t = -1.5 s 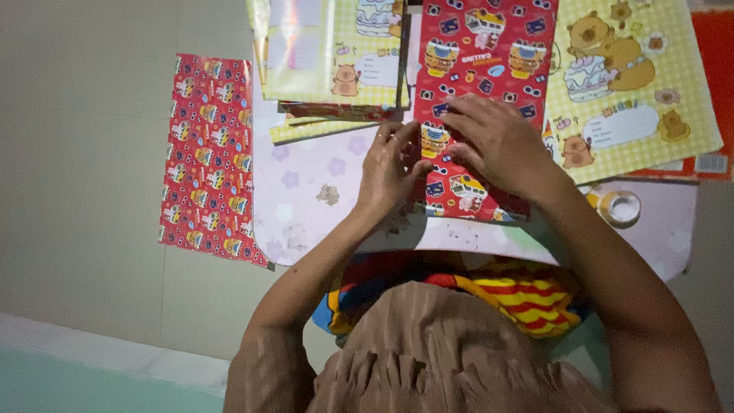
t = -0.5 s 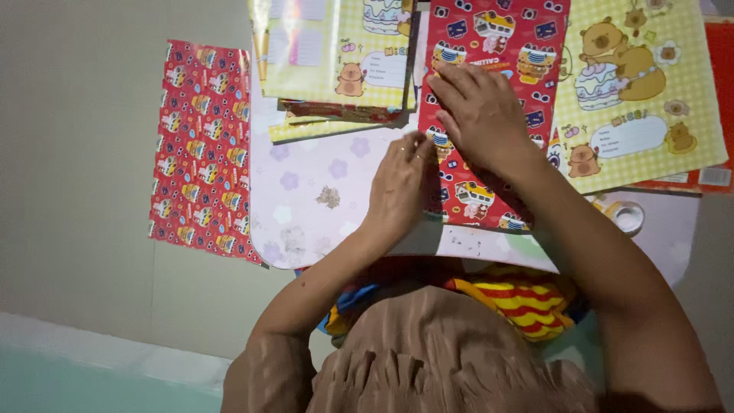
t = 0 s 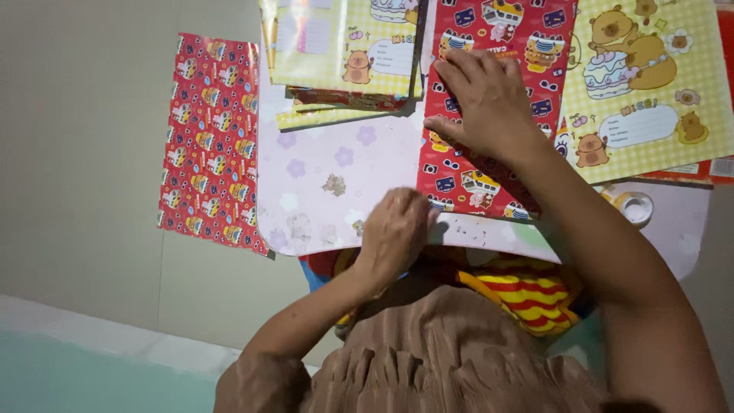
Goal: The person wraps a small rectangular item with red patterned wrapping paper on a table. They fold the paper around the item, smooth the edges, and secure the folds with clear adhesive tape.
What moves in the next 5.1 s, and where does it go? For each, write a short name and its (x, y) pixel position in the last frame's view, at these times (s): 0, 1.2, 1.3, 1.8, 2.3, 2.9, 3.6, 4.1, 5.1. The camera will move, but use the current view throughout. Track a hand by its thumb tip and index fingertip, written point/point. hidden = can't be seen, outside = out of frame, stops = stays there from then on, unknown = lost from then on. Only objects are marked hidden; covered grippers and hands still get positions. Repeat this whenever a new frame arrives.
red patterned wrapping paper package: (494, 96) (503, 124) (506, 126) (502, 121) stops
small roll of clear tape: (634, 206) (553, 176) (515, 165) (438, 175) (439, 174) (434, 167) (435, 178) (441, 165) (444, 167)
left hand: (431, 216)/(425, 195) (411, 214)/(430, 162) (421, 208)/(437, 162) (447, 202)/(421, 143) (437, 186)/(436, 161) (439, 176)/(432, 146) (441, 186)/(425, 144) (443, 171)/(433, 154) (452, 178)/(445, 154)
right hand: (428, 127)/(442, 63) (575, 202)/(574, 176) (539, 189)/(535, 168) (462, 193)/(455, 176) (459, 192)/(452, 177) (447, 193)/(448, 154) (456, 196)/(450, 169) (456, 184)/(469, 174) (456, 183)/(462, 158)

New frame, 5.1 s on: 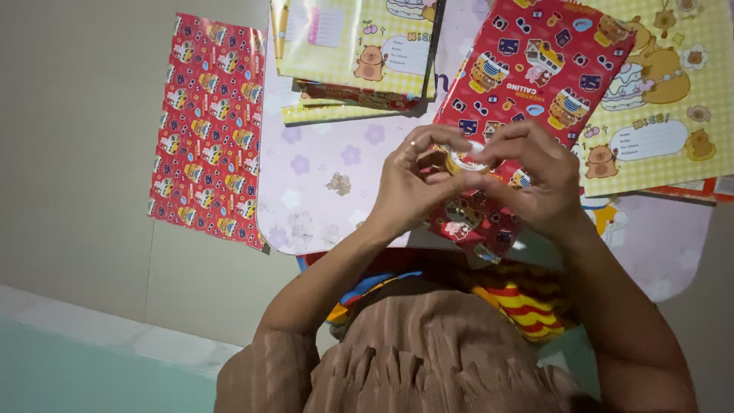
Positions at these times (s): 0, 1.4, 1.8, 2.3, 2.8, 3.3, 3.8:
left hand: (472, 173)/(464, 149) (483, 177)/(473, 149) (457, 153)/(471, 144) (459, 159)/(467, 149) (445, 146)/(467, 148) (450, 150)/(468, 148) (460, 161)/(467, 148)
right hand: (474, 179)/(482, 153) (498, 181)/(486, 170) (496, 176)/(483, 163) (491, 177)/(478, 166) stops

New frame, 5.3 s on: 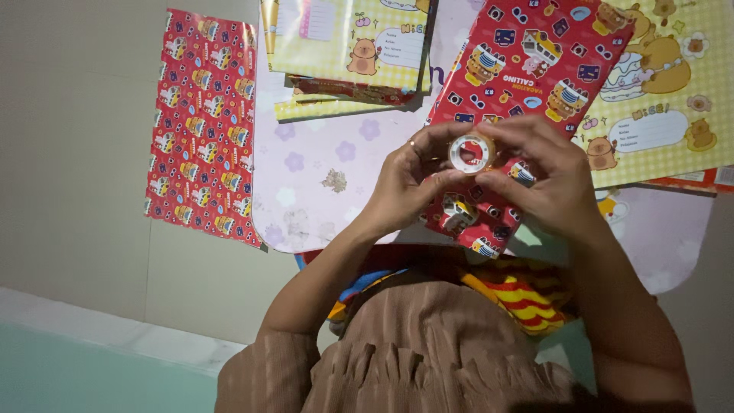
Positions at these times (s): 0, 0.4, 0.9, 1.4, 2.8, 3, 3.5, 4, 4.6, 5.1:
small roll of clear tape: (471, 153) (473, 164) (466, 174) (466, 174) (457, 154) (466, 164) hidden hidden hidden hidden
left hand: (461, 174)/(467, 128) (450, 179)/(473, 143) (469, 195)/(473, 151) (471, 197)/(468, 152) (463, 175)/(456, 133) (473, 182)/(456, 126) (469, 164)/(465, 152) (466, 166)/(464, 154) (422, 168)/(396, 151) (411, 165)/(399, 155)
right hand: (480, 180)/(483, 129) (483, 178)/(497, 152) (485, 191)/(499, 158) (482, 190)/(496, 159) (499, 174)/(508, 166) (493, 171)/(503, 157) (471, 181)/(499, 132) (478, 169)/(477, 155) (453, 148)/(463, 140) (422, 158)/(426, 144)

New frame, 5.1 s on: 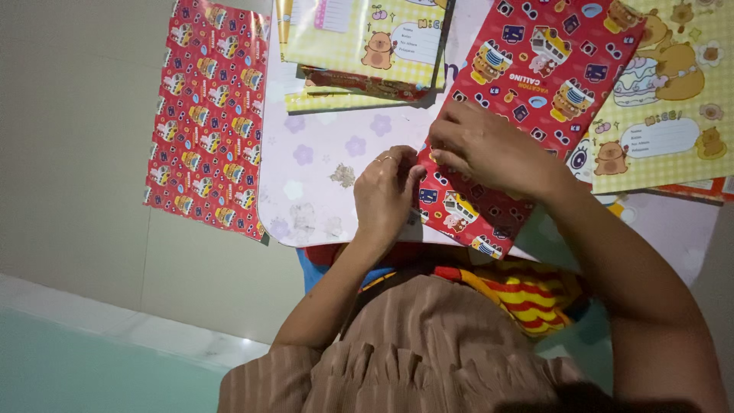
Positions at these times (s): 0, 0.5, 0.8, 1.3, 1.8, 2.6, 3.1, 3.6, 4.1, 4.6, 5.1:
red patterned wrapping paper package: (524, 115) (525, 117) (527, 118) (526, 118) (528, 123) (527, 123) (525, 123) (534, 127) (532, 126) stops
small roll of clear tape: hidden hidden hidden (443, 143) (444, 136) (444, 124) (472, 88) (481, 82) (484, 80) (488, 78) (499, 78)
left hand: (423, 166)/(412, 156) (425, 168)/(410, 161) (425, 170)/(410, 154) (418, 174)/(415, 154) (417, 178)/(417, 156) (431, 184)/(428, 151) (433, 179)/(428, 145) (435, 182)/(435, 146) (459, 155)/(443, 109) (480, 142)/(449, 103) (474, 105)/(468, 106)
right hand: (436, 160)/(440, 146) (424, 152)/(429, 140) (428, 151)/(426, 140) (430, 161)/(423, 129) (438, 137)/(459, 116) (437, 144)/(459, 121) (468, 110)/(484, 88) (469, 100)/(486, 68) (464, 97)/(483, 63) (486, 101)/(494, 70) (495, 107)/(503, 68)

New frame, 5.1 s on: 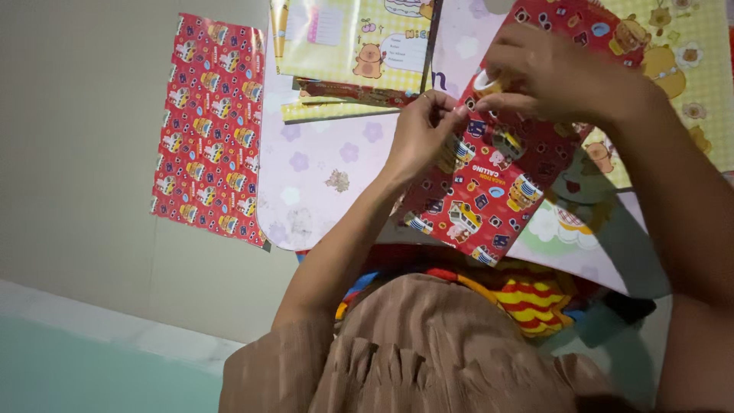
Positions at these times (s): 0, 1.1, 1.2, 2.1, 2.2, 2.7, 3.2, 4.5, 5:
red patterned wrapping paper package: (520, 126) (517, 135) (516, 136) (514, 146) (512, 147) (513, 144) (509, 150) (509, 153) (504, 147)
small roll of clear tape: (490, 83) (506, 76) (506, 77) (517, 68) (518, 64) (518, 58) (518, 52) (512, 50) hidden
left hand: (466, 109)/(460, 111) (475, 135)/(469, 123) (474, 135)/(469, 123) (479, 113)/(475, 105) (480, 115)/(478, 98) (485, 94)/(487, 93) (480, 99)/(480, 95) (484, 94)/(485, 86) (481, 80)/(484, 72)
right hand: (487, 111)/(494, 73) (495, 90)/(516, 67) (495, 90)/(517, 68) (507, 93)/(527, 61) (504, 85)/(527, 53) (494, 87)/(523, 66) (506, 74)/(529, 41) (508, 77)/(504, 67) (495, 70)/(508, 61)

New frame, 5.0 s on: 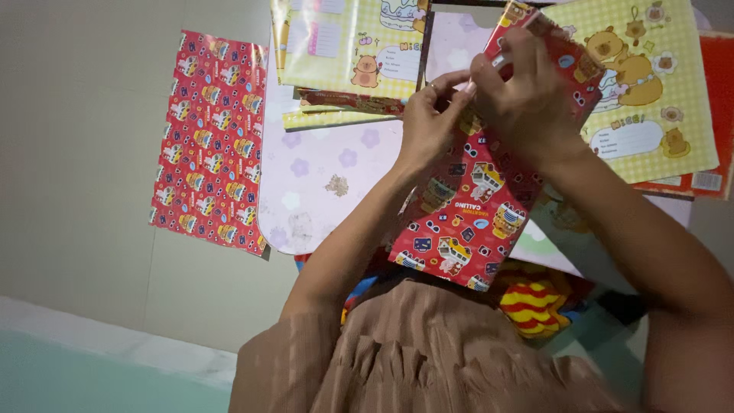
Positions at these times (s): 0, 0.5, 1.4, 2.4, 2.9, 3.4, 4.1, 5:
red patterned wrapping paper package: (493, 154) (488, 161) (487, 163) (489, 155) (491, 153) (496, 153) (452, 86) (460, 91)
left hand: (470, 90)/(473, 83) (466, 91)/(466, 95) (459, 90)/(459, 97) (459, 93)/(453, 94) (446, 89)/(442, 92) (451, 120)/(450, 116) (416, 136)/(421, 137) (447, 145)/(455, 148)
right hand: (483, 81)/(494, 72) (468, 94)/(480, 73) (472, 83)/(475, 81) (465, 84)/(473, 83) (467, 55)/(469, 55) (561, 76)/(566, 77) (503, 121)/(504, 115) (476, 151)/(479, 142)

